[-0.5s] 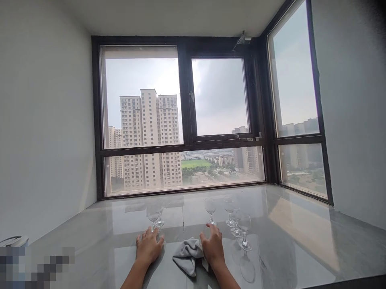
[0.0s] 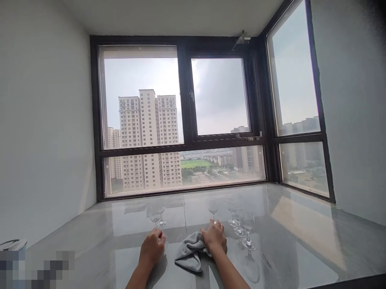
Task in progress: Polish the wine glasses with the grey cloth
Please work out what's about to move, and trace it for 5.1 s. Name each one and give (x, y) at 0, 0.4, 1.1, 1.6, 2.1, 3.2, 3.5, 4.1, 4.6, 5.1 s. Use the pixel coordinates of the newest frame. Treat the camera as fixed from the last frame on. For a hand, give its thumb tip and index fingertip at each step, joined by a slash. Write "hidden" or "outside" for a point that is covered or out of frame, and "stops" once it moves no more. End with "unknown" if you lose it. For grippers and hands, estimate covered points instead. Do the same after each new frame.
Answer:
grey cloth: (192, 251) (192, 253) (188, 267) (189, 268) (187, 270) (222, 257) (243, 252) (280, 241) stops
clear wine glass: (213, 210) (211, 211) (193, 218) (182, 228) (162, 238) (150, 229) stops
left hand: (161, 234)/(163, 241) (168, 237)/(169, 244) (170, 238)/(172, 245) (184, 255)/(188, 239) (167, 256)/(169, 244) (155, 252)/(154, 242) (154, 251)/(154, 243) (156, 247)/(154, 250) (218, 256)/(219, 247) (246, 253)/(245, 246)
right hand: (206, 229)/(211, 220) (204, 231)/(208, 223) (196, 244)/(192, 232) (194, 251)/(183, 247) (190, 243)/(188, 249) (236, 271)/(216, 236) unknown

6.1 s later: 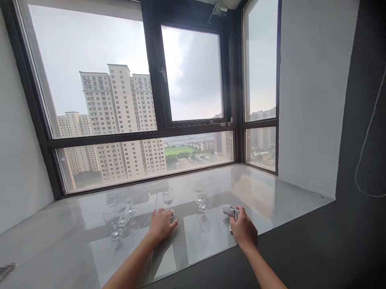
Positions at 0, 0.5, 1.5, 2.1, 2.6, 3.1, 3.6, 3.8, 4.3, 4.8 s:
clear wine glass: (168, 201) (149, 198) (145, 198) stops
clear wine glass: (201, 197) (201, 197) (200, 200) (166, 209) (145, 212) (144, 207) stops
left hand: (176, 219)/(175, 214) (159, 209)/(155, 209) (209, 218)/(207, 206) (172, 235)/(175, 227) (152, 228)/(152, 221) (150, 225)/(149, 216) (185, 224)/(182, 214) (201, 213)/(198, 202) (203, 209)/(202, 203) (206, 208)/(205, 201)

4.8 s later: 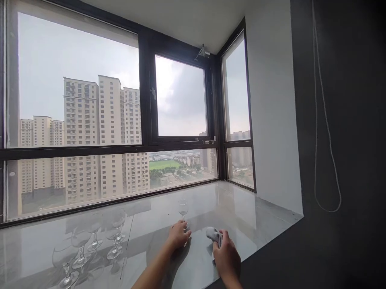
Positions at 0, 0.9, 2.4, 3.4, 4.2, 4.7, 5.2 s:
grey cloth: (213, 235) (213, 235) (168, 239) (168, 237) (166, 243) (169, 236) (184, 230)
clear wine glass: (183, 211) (123, 256) (157, 229) (158, 240) (156, 232) (157, 231) (148, 235)
left hand: (189, 233)/(188, 224) (121, 276)/(129, 279) (143, 247)/(150, 239) (143, 254)/(152, 245) (149, 244)/(150, 248) (146, 247)/(151, 248) (147, 249)/(149, 250)
right hand: (220, 240)/(218, 233) (218, 239)/(218, 233) (172, 243)/(179, 229) (174, 241)/(179, 227) (165, 246)/(173, 228) (170, 238)/(178, 225) (187, 232)/(192, 221)

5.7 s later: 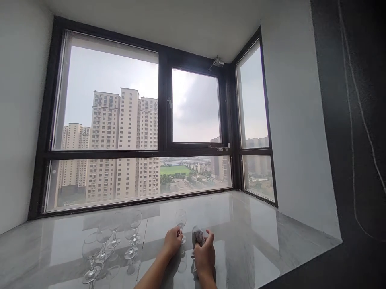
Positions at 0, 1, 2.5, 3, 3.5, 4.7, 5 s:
grey cloth: (198, 238) (195, 241) (175, 255) (178, 247) stops
clear wine glass: (131, 240) (131, 240) (162, 238) (163, 240) (165, 248) (163, 239) (163, 235)
left hand: (180, 237)/(182, 236) (135, 244)/(127, 234) (150, 249)/(158, 237) (151, 249)/(159, 238) (153, 253)/(164, 245) (162, 248)/(162, 253) (162, 247)/(163, 253)
right hand: (203, 243)/(206, 230) (198, 242)/(203, 231) (189, 259)/(184, 235) (190, 253)/(186, 229) (185, 251)/(182, 231) (186, 255)/(183, 231) (187, 251)/(187, 226)

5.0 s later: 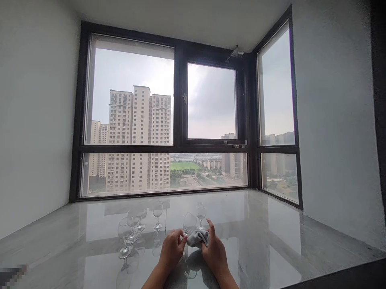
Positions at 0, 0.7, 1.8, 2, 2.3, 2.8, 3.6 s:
grey cloth: (197, 238) (199, 236) (189, 253) (189, 252) (189, 249) (192, 245) (196, 240)
clear wine glass: (157, 214) (157, 214) (157, 214) (157, 214) (157, 214) (162, 218) (173, 219)
clear wine glass: (189, 225) (186, 225) (202, 224) stops
left hand: (184, 236)/(184, 242) (184, 240)/(185, 240) (162, 232)/(160, 224) (166, 231)/(162, 224) (166, 232)/(164, 228) (167, 231)/(168, 234) (169, 231)/(172, 231)
right hand: (207, 242)/(207, 220) (209, 242)/(208, 221) (203, 256)/(193, 230) (203, 254)/(194, 233) (202, 254)/(194, 232) (206, 250)/(199, 232) (210, 245)/(204, 228)

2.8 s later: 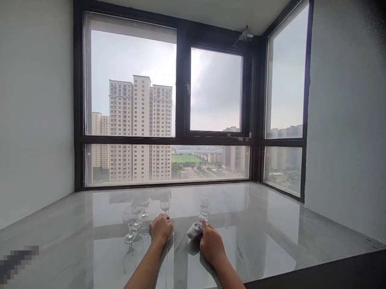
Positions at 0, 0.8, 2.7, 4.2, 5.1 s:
grey cloth: (194, 232) (198, 228) (199, 224) (240, 224) (239, 225)
clear wine glass: (165, 207) (176, 208) hidden (205, 231) (217, 223)
right hand: (208, 238)/(200, 220) (211, 233)/(206, 217) (203, 231)/(206, 209) (245, 229)/(251, 222) (245, 229)/(252, 222)

